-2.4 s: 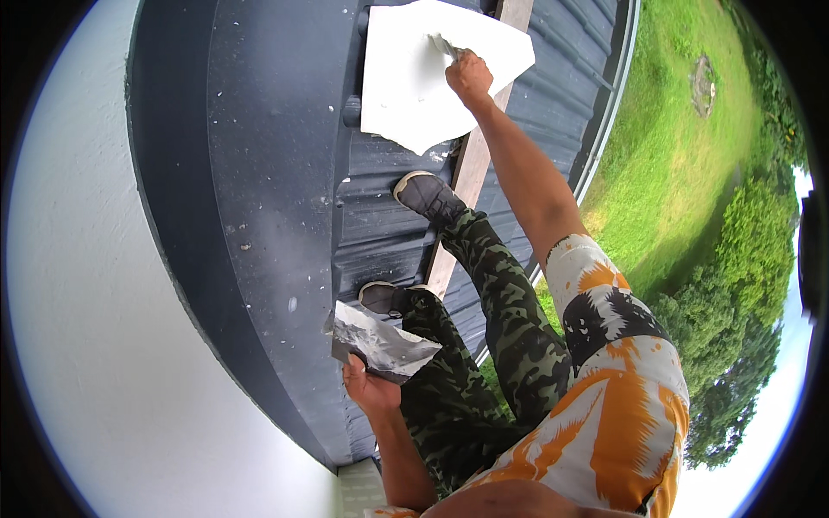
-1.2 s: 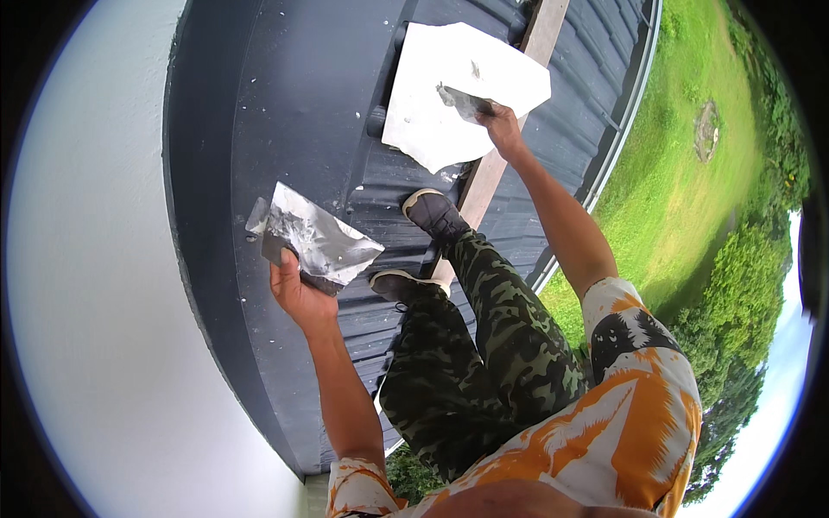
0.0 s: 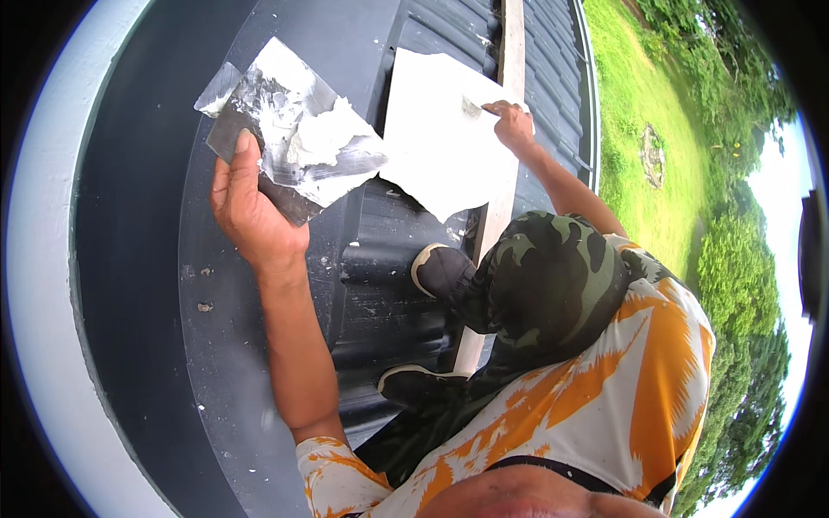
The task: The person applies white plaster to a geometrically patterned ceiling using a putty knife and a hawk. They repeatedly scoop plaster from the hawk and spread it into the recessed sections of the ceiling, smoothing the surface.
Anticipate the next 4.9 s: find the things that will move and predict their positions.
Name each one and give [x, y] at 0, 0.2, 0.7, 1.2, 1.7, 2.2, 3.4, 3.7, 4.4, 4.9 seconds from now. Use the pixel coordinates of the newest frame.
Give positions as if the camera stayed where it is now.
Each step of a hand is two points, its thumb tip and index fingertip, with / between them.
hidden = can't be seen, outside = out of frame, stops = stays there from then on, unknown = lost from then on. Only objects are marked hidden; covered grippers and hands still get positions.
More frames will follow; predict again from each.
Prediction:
large flat metal plaster plate (hawk) with dark grip edge: [293, 133] [282, 166] [264, 243] [265, 255] [265, 258] [268, 257] [257, 271] [267, 262] [361, 159] [349, 182]
narrow putty knife with handle: [219, 92] [202, 127] [177, 214] [168, 228] [164, 234] [162, 232] [149, 253] [153, 242] [292, 137] [279, 152]
wide metal scraper blade: [479, 110] [474, 126] [477, 95] [475, 99] [468, 94] [461, 114] [466, 89] [465, 108] [433, 151] [411, 120]
left hand: [239, 134]/[250, 109] [224, 175]/[232, 147] [211, 264]/[213, 232] [207, 279]/[207, 244] [204, 289]/[204, 245] [202, 295]/[200, 249] [196, 313]/[194, 268] [199, 304]/[201, 258] [323, 169]/[323, 143] [303, 190]/[310, 166]
right hand: [508, 123]/[487, 110] [501, 131]/[479, 121] [501, 101]/[484, 91] [494, 102]/[484, 93] [489, 99]/[474, 92] [474, 133]/[463, 118] [494, 93]/[471, 83] [494, 107]/[468, 105] [445, 157]/[419, 153] [457, 135]/[410, 123]

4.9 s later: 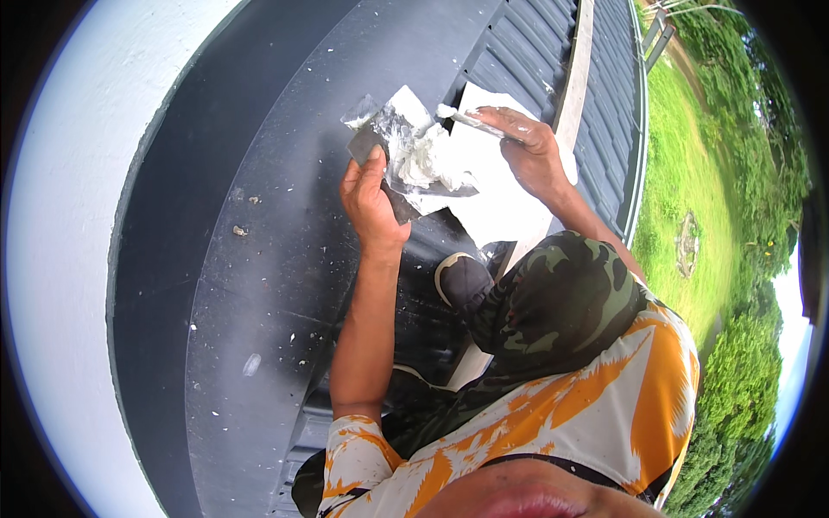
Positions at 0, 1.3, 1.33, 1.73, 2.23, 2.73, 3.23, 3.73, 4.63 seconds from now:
large flat metal plaster plate (hawk) with dark grip edge: [411, 157] [344, 172] [343, 174] [346, 168] [347, 168] [339, 171] [358, 167] [395, 164] [364, 177]
narrow putty knife with handle: [361, 114] [287, 121] [286, 123] [287, 119] [286, 118] [278, 123] [302, 129] [341, 138] [307, 135]
wide metal scraper blade: [474, 123] [511, 167] [510, 169] [510, 148] [507, 156] [508, 155] [501, 160] [462, 152] [529, 218]
left hand: [372, 149]/[382, 134] [295, 170]/[304, 148] [294, 171]/[302, 148] [299, 169]/[306, 148] [296, 168]/[305, 149] [291, 172]/[300, 153] [317, 167]/[324, 147] [360, 164]/[367, 143] [321, 173]/[327, 153]
right hand: [508, 147]/[473, 122] [531, 172]/[527, 162] [531, 170]/[527, 160] [530, 156]/[516, 144] [531, 160]/[513, 146] [532, 158]/[516, 147] [518, 170]/[502, 155] [465, 180]/[449, 162] [546, 214]/[547, 209]

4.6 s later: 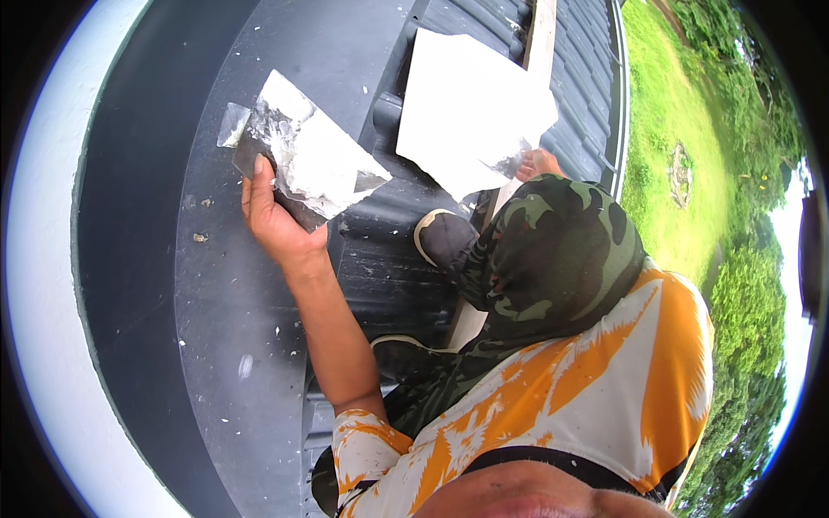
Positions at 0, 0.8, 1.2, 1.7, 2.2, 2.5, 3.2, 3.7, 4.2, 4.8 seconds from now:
large flat metal plaster plate (hawk) with dark grip edge: [304, 153] [435, 51] hidden hidden hidden hidden hidden hidden hidden hidden
narrow putty knife with handle: [234, 127] outside hidden hidden hidden hidden hidden hidden hidden hidden
left hand: [256, 162]/[260, 138] [287, 20]/outside unknown
right hand: [526, 152]/[526, 147] outside/[345, 8] unknown

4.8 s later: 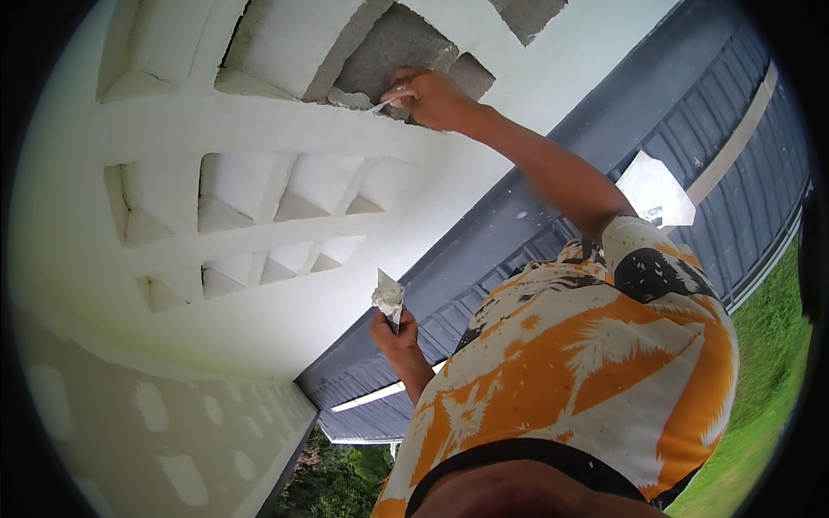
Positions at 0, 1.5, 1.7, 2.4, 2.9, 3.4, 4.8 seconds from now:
large flat metal plaster plate (hawk) with dark grip edge: [389, 299] [383, 297] [384, 295] [391, 290] [396, 292] [401, 289] [391, 275]
narrow putty knife with handle: [387, 102] [344, 110] [366, 84] [360, 92] [370, 95] [382, 95] [414, 89]
left hand: [379, 303]/[383, 295] [376, 303]/[379, 295] [376, 302]/[380, 294] [382, 296]/[385, 289] [385, 298]/[389, 290] [389, 295]/[393, 288] [379, 280]/[382, 274]
right hand: [394, 94]/[381, 91] [353, 118]/[342, 110] [374, 94]/[368, 91] [375, 105]/[362, 95] [388, 102]/[375, 92] [400, 99]/[385, 92] [432, 95]/[418, 85]

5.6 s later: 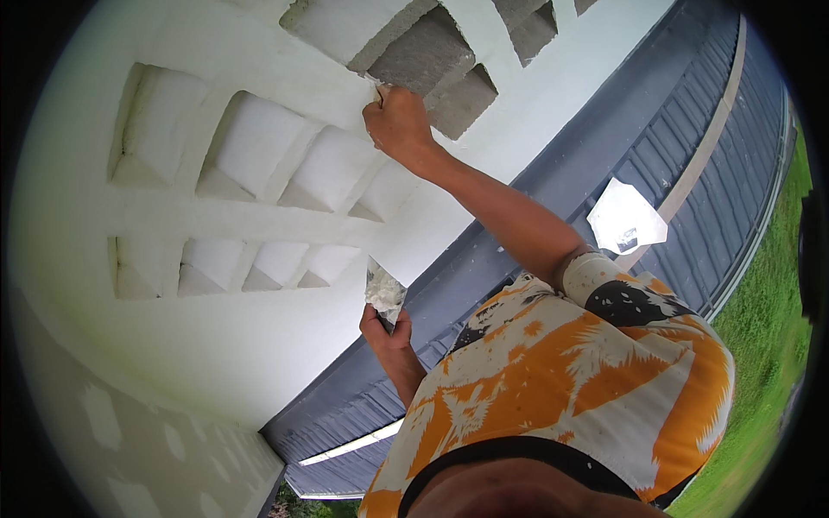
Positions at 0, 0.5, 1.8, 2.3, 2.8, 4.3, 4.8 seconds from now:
narrow putty knife with handle: [380, 91] [404, 112] [370, 71] [378, 86] [400, 112] [428, 125] [429, 127]
right hand: [381, 107]/[386, 118] [417, 129]/[407, 111] [381, 79]/[367, 73] [388, 93]/[374, 89] [410, 135]/[403, 112] [435, 135]/[426, 119] [439, 137]/[420, 124]

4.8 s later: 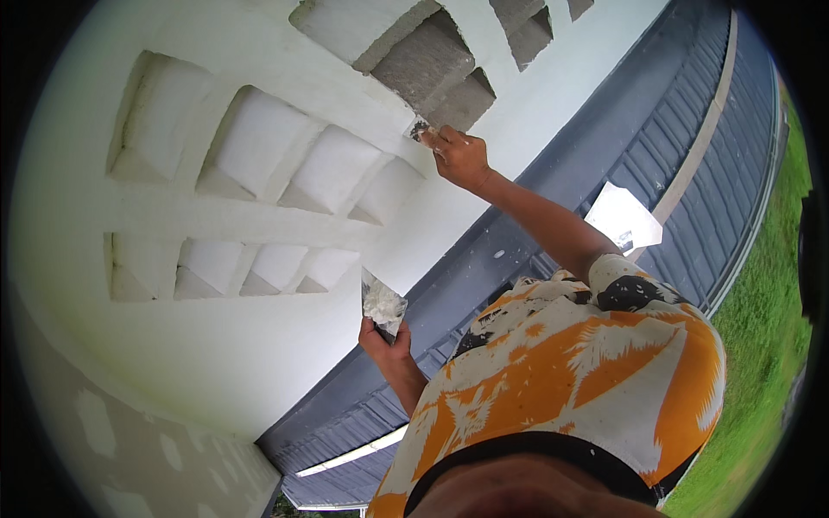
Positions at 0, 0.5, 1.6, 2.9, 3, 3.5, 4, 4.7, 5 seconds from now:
large flat metal plaster plate (hawk) with dark grip edge: [382, 306] [383, 307] [376, 303] [372, 303] [373, 298] [376, 220] [378, 210] [380, 214] [386, 211]
narrow putty knife with handle: [424, 133] [430, 130] [410, 101] [393, 87] [417, 105] [462, 185] [423, 230] [418, 225] [405, 193]
left hand: [366, 314]/[370, 302] [366, 316]/[370, 303] [360, 311]/[366, 304] [360, 308]/[363, 303] [362, 303]/[364, 297] [340, 222]/[348, 209] [348, 205]/[355, 197] [352, 213]/[355, 205] [352, 211]/[357, 201]
right hand: [434, 143]/[415, 130] [444, 142]/[428, 130] [407, 99]/[409, 97] [407, 91]/[403, 101] [430, 108]/[426, 117] [468, 187]/[471, 187] [464, 220]/[432, 227] [441, 195]/[415, 209] [424, 160]/[399, 182]

